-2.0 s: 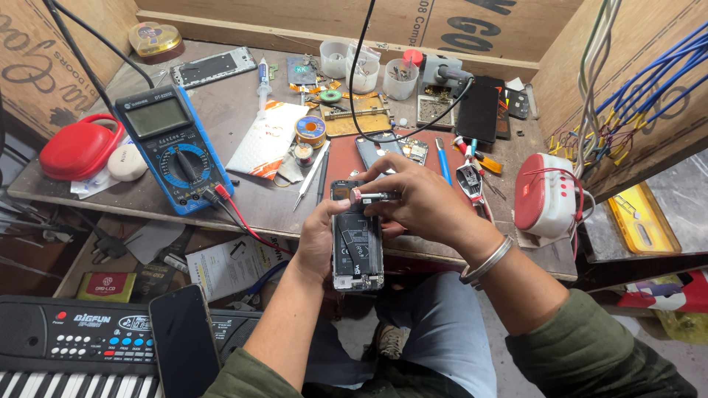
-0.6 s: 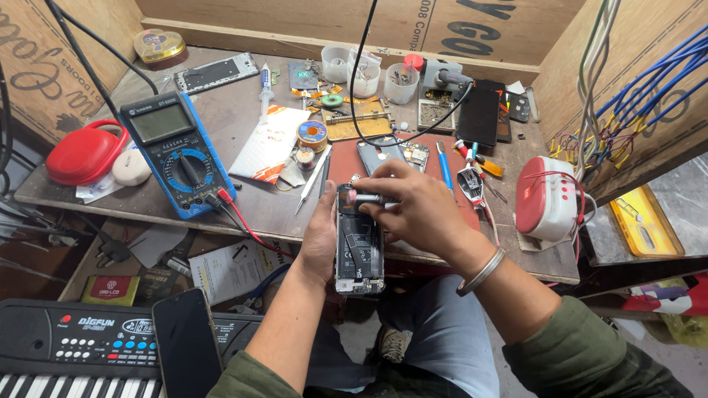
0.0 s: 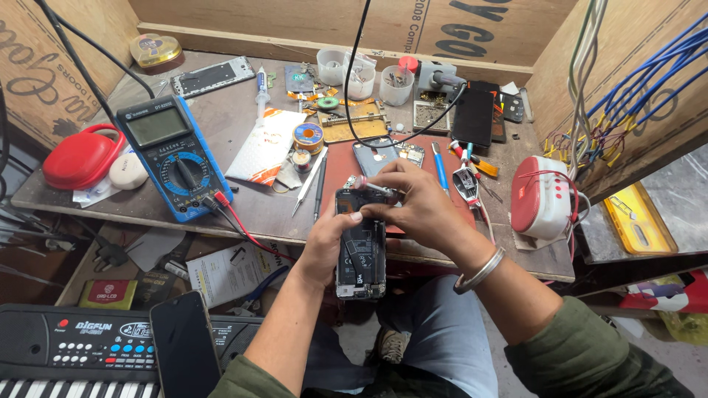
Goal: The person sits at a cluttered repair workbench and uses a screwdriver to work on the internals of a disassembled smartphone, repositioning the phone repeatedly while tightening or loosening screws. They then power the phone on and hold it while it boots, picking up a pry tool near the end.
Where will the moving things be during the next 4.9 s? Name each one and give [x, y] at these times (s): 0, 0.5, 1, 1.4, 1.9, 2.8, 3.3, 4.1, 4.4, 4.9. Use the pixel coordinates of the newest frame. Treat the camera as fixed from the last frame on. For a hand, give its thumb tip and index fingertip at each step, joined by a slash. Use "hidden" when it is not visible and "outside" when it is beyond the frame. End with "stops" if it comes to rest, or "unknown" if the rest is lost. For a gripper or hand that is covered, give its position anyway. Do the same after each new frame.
Redmi smartphone with back removed: [361, 245] [369, 256] [374, 258] [373, 261] [367, 259] [331, 189] [334, 192] stops
silver screwdriver with pink cap: [376, 190] [395, 190] [392, 184] [390, 187] [402, 191] [402, 177] [397, 180] [411, 170] [427, 157] [402, 189]
left hand: [356, 215]/[371, 188] [371, 228]/[369, 203] [370, 238]/[380, 198] [363, 249]/[383, 210] [356, 248]/[373, 207] [284, 175]/[333, 152] [286, 176]/[339, 155] stops
right hand: [366, 212]/[362, 188] [370, 208]/[368, 205] [373, 202]/[373, 204] [376, 197]/[371, 204] [384, 210]/[378, 196] [402, 188]/[402, 168] [399, 190]/[401, 168] [409, 184]/[406, 167] [414, 169]/[411, 163] [388, 205]/[378, 200]

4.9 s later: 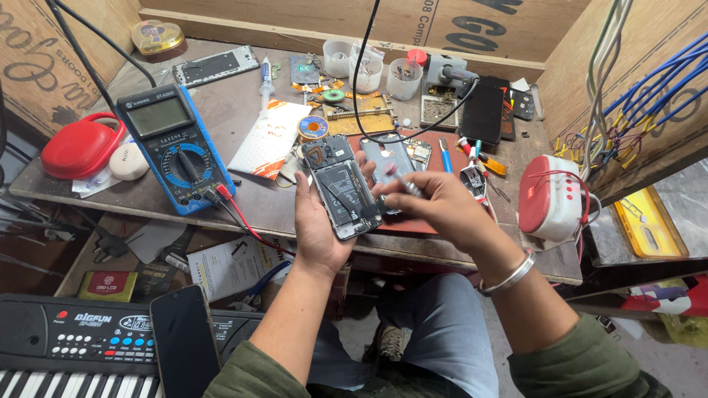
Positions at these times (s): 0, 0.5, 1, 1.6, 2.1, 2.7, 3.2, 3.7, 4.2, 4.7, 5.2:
Redmi smartphone with back removed: [341, 187] [338, 187] [337, 189] [337, 188] [329, 189] [325, 188] [326, 186] [349, 174] [336, 167] [344, 170] [345, 170]
silver screwdriver with pink cap: [408, 186] [382, 201] [371, 207] [372, 202] [369, 235] [365, 247] [364, 255] [370, 246] [391, 226] [413, 164] [413, 165]
left hand: [292, 172]/[346, 151] [291, 173]/[343, 150] [292, 172]/[344, 152] [313, 173]/[351, 155] [315, 179]/[335, 152] [312, 182]/[329, 151] [315, 184]/[328, 156] [376, 211]/[319, 146] [375, 207]/[313, 143] [381, 215]/[321, 141] [380, 217]/[323, 142]
right hand: [393, 202]/[383, 197] [365, 222]/[369, 217] [356, 226]/[364, 215] [348, 230]/[376, 203] [358, 238]/[361, 222] [356, 248]/[357, 226] [348, 253]/[361, 216] [367, 235]/[381, 216] [375, 225]/[372, 207] [370, 177]/[366, 177] [371, 176]/[367, 178]

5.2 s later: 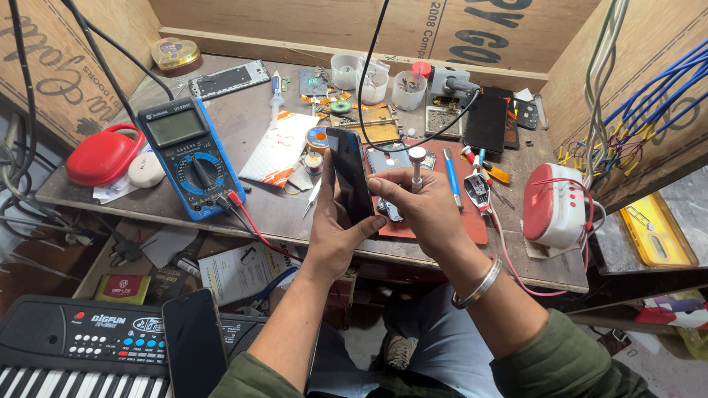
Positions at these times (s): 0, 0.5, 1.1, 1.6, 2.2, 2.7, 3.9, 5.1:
silver screwdriver with pink cap: [417, 171] [416, 174] [417, 173] [418, 174] [418, 174] [417, 176] [457, 187] [477, 225]
right hand: [376, 183]/[372, 184] [376, 185]/[372, 187] [376, 186]/[375, 186] [377, 187]/[374, 187] [377, 187]/[375, 188] [377, 188]/[374, 188] [460, 206]/[454, 184] [527, 288]/[541, 278]

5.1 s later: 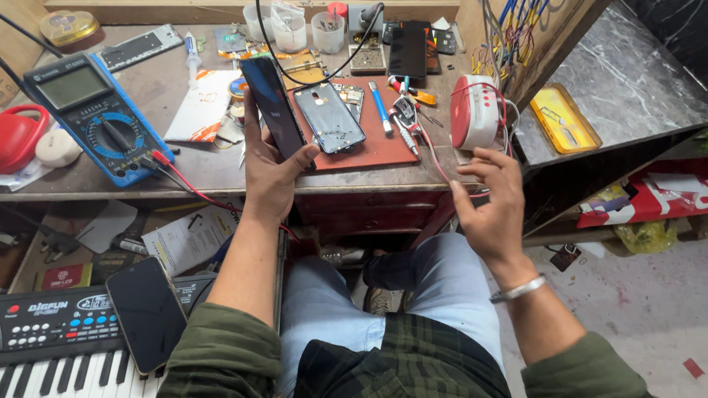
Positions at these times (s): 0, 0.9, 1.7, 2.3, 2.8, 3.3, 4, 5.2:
Redmi smartphone with back removed: [273, 111] [279, 113] [300, 117] [304, 120] [305, 118] [319, 131] [327, 140] [338, 142]
small black phone part: hidden [507, 311] [507, 319] [498, 317] [473, 290] [472, 303] hidden hidden
left hand: [319, 150]/[248, 89] [329, 148]/[252, 76] [340, 166]/[267, 93] [343, 172]/[274, 99] [345, 171]/[276, 95] [366, 166]/[299, 76] [376, 173]/[320, 66] [379, 172]/[337, 74]
right hand: [456, 184]/[465, 170] [485, 300]/[491, 294] [487, 310]/[489, 302] [479, 312]/[483, 301] [455, 285]/[457, 275] [451, 297]/[454, 284] [421, 273]/[424, 259] [414, 255]/[427, 246]

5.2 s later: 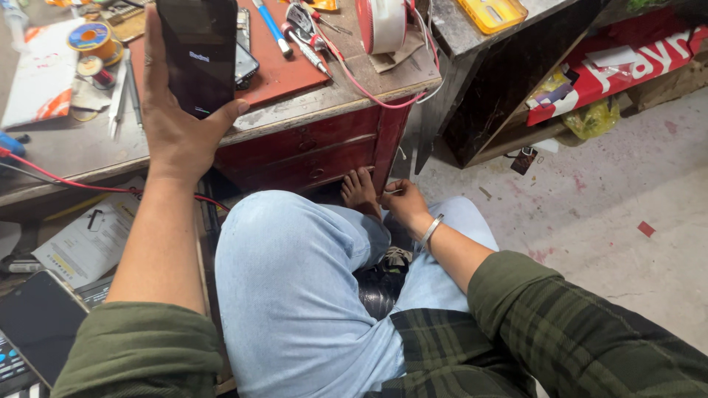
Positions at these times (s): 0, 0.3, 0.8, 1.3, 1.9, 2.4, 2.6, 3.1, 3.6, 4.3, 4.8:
left hand: [276, 86]/outside [273, 87]/outside [263, 93]/outside [263, 99]/[161, 1] [261, 104]/[163, 8] [259, 105]/[163, 12] [256, 110]/[164, 19] [252, 116]/[158, 20] [251, 114]/[150, 20] [251, 112]/[146, 13] [252, 113]/[150, 14]
right hand: [360, 184]/[373, 171] [347, 184]/[366, 168] [331, 181]/[353, 176] [323, 179]/[337, 161] [320, 178]/[335, 154] [332, 169]/[341, 148] [364, 163]/[370, 159] [376, 136]/[369, 147] [395, 152]/[382, 153] [417, 187]/[411, 165] [435, 209]/[423, 179]

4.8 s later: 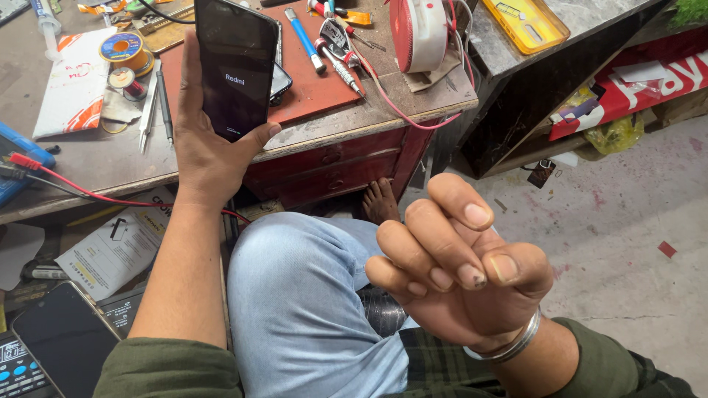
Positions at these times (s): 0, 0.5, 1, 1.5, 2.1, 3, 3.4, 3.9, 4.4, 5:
Redmi smartphone with back removed: [236, 72] [237, 74] [237, 79] [236, 80] [237, 80] [243, 70] [217, 62] [214, 62] [222, 66] [226, 71]
left hand: [282, 130]/[191, 34] [282, 133]/[191, 38] [284, 134]/[197, 44] [285, 136]/[196, 46] [287, 137]/[200, 45] [284, 134]/[197, 38] [276, 126]/[168, 25] [274, 119]/[168, 24] [269, 120]/[176, 27] [271, 124]/[181, 34]
right hand: [500, 269]/[484, 232] [536, 203]/[529, 192] [546, 181]/[540, 188] [472, 167]/[473, 181] [383, 201]/[388, 199] [387, 186]/[392, 190] [382, 175]/[379, 176] [292, 31]/[298, 24] [307, 40]/[305, 40] [309, 34]/[311, 30]

